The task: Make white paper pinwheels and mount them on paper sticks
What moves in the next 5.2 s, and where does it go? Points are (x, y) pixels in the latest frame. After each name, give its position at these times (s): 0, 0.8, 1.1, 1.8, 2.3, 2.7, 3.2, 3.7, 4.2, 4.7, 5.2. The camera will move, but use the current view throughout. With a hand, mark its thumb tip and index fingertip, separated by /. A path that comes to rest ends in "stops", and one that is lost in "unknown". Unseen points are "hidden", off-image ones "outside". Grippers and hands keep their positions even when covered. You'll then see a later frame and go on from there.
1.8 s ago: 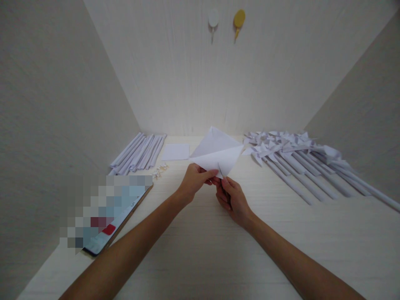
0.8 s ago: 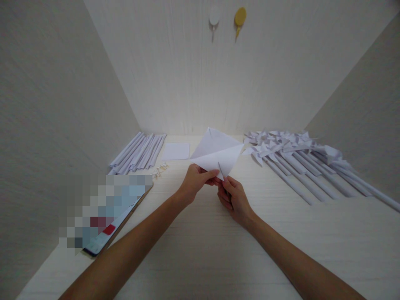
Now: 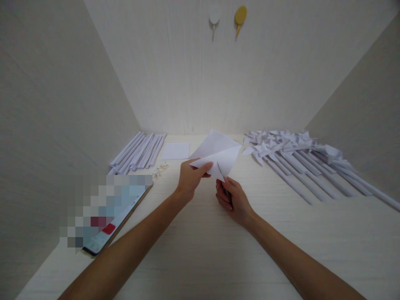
creased white paper square: (217, 153) (218, 157) (219, 157) (218, 157) (218, 156) (216, 155) (189, 141) (207, 161) (211, 152) (201, 141) (205, 147)
left hand: (215, 163)/(211, 162) (217, 167)/(215, 165) (218, 167)/(215, 165) (218, 167)/(215, 164) (217, 166)/(214, 163) (213, 163)/(210, 160) (188, 149)/(181, 143) (202, 156)/(200, 156) (214, 164)/(211, 163) (206, 153)/(203, 150) (210, 158)/(208, 159)
right hand: (219, 179)/(221, 188) (223, 175)/(221, 187) (223, 174)/(222, 188) (223, 174)/(223, 189) (222, 175)/(223, 188) (220, 176)/(219, 187) (227, 172)/(220, 179) (217, 177)/(211, 182) (220, 175)/(211, 180) (218, 177)/(211, 185) (217, 178)/(210, 186)

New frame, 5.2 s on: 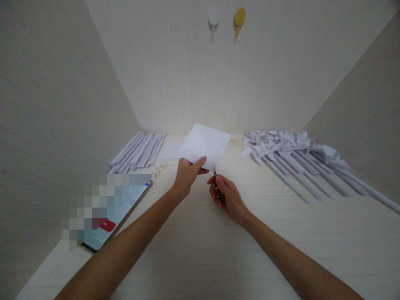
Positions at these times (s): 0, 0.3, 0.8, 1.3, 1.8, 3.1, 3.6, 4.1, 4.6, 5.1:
creased white paper square: (204, 147) (203, 147) (205, 146) (205, 146) (205, 146) (213, 152) (214, 152) (213, 153) (215, 154) (217, 155)
left hand: (209, 158)/(207, 159) (208, 158)/(207, 160) (209, 157)/(207, 159) (210, 158)/(208, 161) (210, 158)/(208, 161) (215, 166)/(213, 171) (215, 167)/(213, 171) (211, 161)/(208, 159) (213, 162)/(208, 161) (214, 164)/(209, 163)
right hand: (216, 177)/(209, 185) (216, 176)/(209, 185) (215, 177)/(210, 186) (215, 177)/(213, 187) (215, 176)/(215, 188) (217, 175)/(217, 186) stops

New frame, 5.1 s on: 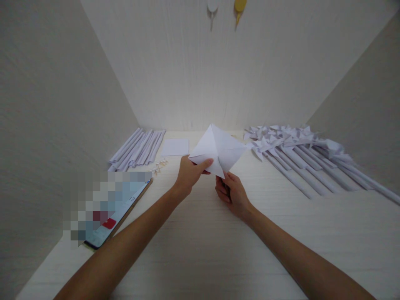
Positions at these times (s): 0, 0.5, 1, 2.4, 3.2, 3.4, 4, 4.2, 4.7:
creased white paper square: (217, 151) (217, 151) (198, 144) (191, 157) (195, 159) (193, 159) (183, 153) (183, 152) (192, 152)
small dark thread snips: (224, 176) (224, 176) (224, 171) (219, 175) (220, 176) (220, 175) (215, 177) (211, 182) (211, 184)
left hand: (215, 159)/(210, 158) (216, 160)/(211, 159) (200, 151)/(196, 149) (200, 166)/(196, 163) (204, 169)/(200, 164) (202, 167)/(198, 165) (194, 162)/(190, 163) (192, 161)/(189, 165) (195, 164)/(194, 175)
right hand: (219, 170)/(220, 182) (220, 170)/(221, 181) (220, 172)/(220, 178) (206, 183)/(210, 187) (206, 182)/(211, 185) (207, 182)/(209, 186) (213, 175)/(209, 184) (210, 182)/(207, 190) (209, 186)/(210, 195)

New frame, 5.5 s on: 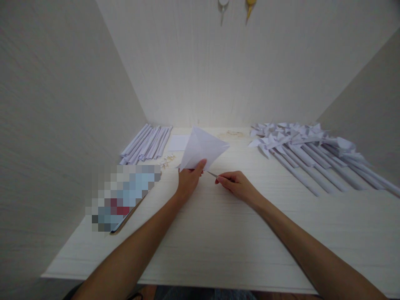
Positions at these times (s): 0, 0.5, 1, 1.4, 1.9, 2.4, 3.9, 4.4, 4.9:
creased white paper square: (202, 148) (202, 149) (194, 147) (207, 151) (206, 156) (198, 154) (206, 153) (207, 155) (195, 153)
small dark thread snips: (217, 177) (218, 178) (230, 167) (232, 167) (230, 167) (228, 168) (231, 167) (232, 167) (228, 166)
left hand: (204, 159)/(202, 172) (205, 160)/(202, 172) (204, 158)/(200, 163) (215, 164)/(212, 167) (216, 165)/(212, 167) (213, 163)/(206, 163) (217, 166)/(213, 166) (217, 166)/(213, 167) (207, 160)/(205, 165)
right hand: (217, 179)/(215, 187) (217, 180)/(216, 189) (221, 171)/(223, 175) stops

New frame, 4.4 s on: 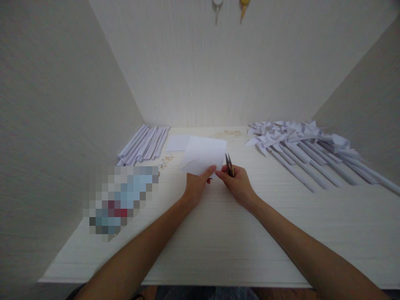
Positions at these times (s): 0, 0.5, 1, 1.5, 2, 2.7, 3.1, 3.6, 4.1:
creased white paper square: (204, 154) (193, 153) stops
small dark thread snips: (229, 166) (226, 165) (221, 169) (214, 175) (216, 171) (216, 177) (216, 176) (215, 174) (214, 172)
left hand: (215, 165)/(211, 166) (205, 160)/(203, 164) (201, 157)/(200, 161) (202, 158)/(202, 161) (204, 159)/(203, 162) stops
right hand: (215, 172)/(221, 175) (216, 171)/(219, 175) (212, 175)/(214, 179) (212, 171)/(208, 182) (215, 169)/(211, 181) (210, 173)/(212, 182) (210, 172)/(215, 182) stops

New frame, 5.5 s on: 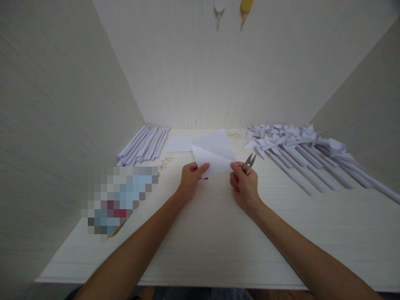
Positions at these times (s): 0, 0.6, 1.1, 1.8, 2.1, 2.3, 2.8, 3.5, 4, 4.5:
creased white paper square: (214, 153) (204, 153) (192, 150) (206, 157) (209, 159) (209, 159) (209, 159) (208, 158) (207, 155) (202, 152)
small dark thread snips: (248, 164) (226, 171) (225, 171) (229, 170) (229, 171) (229, 170) stops
left hand: (210, 164)/(210, 165) (212, 165)/(208, 165) (205, 160)/(199, 162) (212, 165)/(207, 169) stops
right hand: (231, 163)/(235, 167) (212, 176)/(217, 180) (211, 177)/(213, 180) (214, 175)/(215, 175) (211, 175)/(216, 177) (213, 173)/(218, 177) (215, 171)/(219, 177) (214, 172)/(219, 178) (216, 172)/(222, 177) (217, 170)/(219, 174)

